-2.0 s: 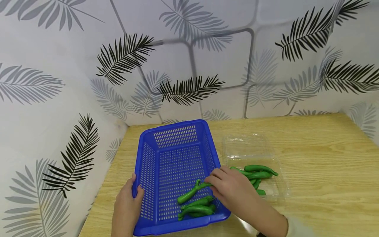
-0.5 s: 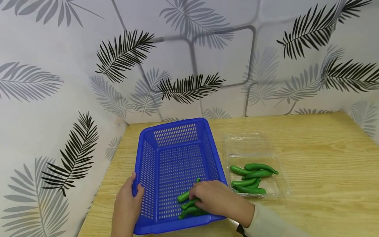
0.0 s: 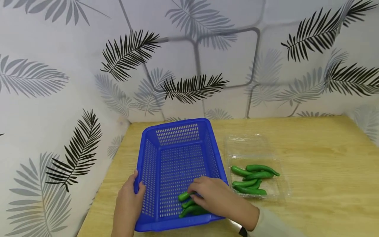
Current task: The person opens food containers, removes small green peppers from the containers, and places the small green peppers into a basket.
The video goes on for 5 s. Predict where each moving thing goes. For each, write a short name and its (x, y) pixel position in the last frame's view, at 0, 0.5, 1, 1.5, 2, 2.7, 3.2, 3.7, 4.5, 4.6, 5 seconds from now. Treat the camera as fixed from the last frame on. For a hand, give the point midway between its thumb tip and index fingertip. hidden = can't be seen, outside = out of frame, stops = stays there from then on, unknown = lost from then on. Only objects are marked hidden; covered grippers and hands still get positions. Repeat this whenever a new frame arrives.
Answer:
small green pepper: (261, 176) (261, 176) (257, 177) (254, 177) (254, 178) (240, 180) (237, 176) (227, 177) (192, 203) stops
right hand: (191, 189) (214, 171) (243, 168) (249, 174) (250, 174) (233, 175) (233, 171) (223, 173) (193, 196) stops

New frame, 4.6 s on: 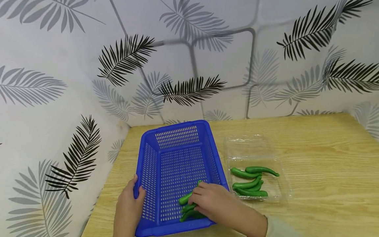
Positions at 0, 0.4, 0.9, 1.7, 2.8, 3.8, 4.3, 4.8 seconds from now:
small green pepper: (192, 206) (191, 206) (192, 199) (200, 188) stops
small green pepper: (262, 170) (262, 170) (262, 170) (262, 170) (256, 170) (255, 169) (246, 171) (234, 173)
right hand: (193, 200) (193, 200) (195, 189) (216, 173) (255, 168) (253, 167) (242, 167) (231, 169)

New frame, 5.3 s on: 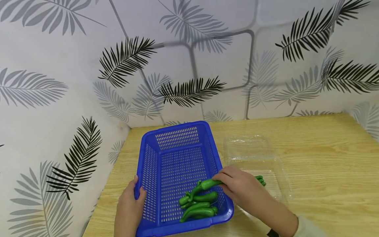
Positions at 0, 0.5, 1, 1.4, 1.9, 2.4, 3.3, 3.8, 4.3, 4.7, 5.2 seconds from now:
small green pepper: (214, 182) (200, 190) (191, 202) (176, 214) (170, 217) stops
right hand: (215, 178) (203, 182) (194, 194) (182, 205) (176, 210) (173, 211) (191, 191) (228, 180) (242, 186) stops

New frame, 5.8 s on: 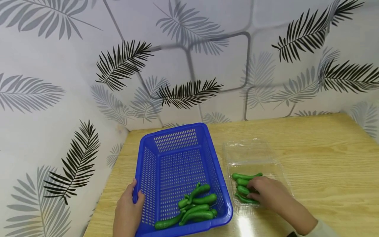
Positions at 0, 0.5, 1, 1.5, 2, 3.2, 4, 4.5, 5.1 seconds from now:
small green pepper: (245, 184) (245, 185) (233, 187) (214, 189) (195, 198) (183, 209) (184, 206) (190, 209) (190, 209)
right hand: (245, 189) (243, 185) (231, 183) (214, 185) (197, 192) (186, 204) (189, 202) (189, 198) (220, 174)

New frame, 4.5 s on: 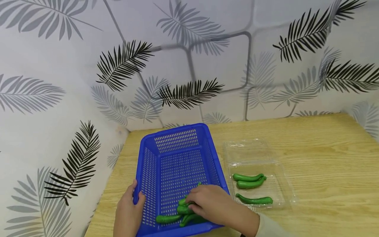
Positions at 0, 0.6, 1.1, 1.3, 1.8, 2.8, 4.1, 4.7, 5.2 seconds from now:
small green pepper: (251, 184) (251, 184) (251, 184) (246, 186) (249, 190) (240, 184) (219, 185) (208, 193) (198, 200)
right hand: (189, 199) (220, 175) (241, 180) (242, 184) (245, 185) (236, 181) (216, 179) (207, 187) (199, 194)

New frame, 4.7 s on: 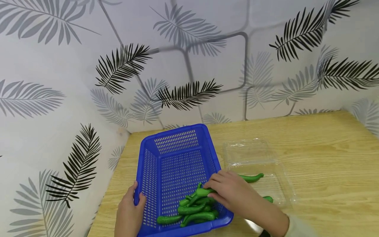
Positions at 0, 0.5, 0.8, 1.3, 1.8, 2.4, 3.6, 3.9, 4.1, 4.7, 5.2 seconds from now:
small green pepper: (207, 193) (198, 200) (191, 209) (187, 215) (187, 218) (190, 216) (193, 214) stops
right hand: (206, 187) (198, 194) (193, 203) (188, 209) (188, 211) (193, 204) (214, 187) (225, 179) (235, 178) (246, 179) (245, 178)

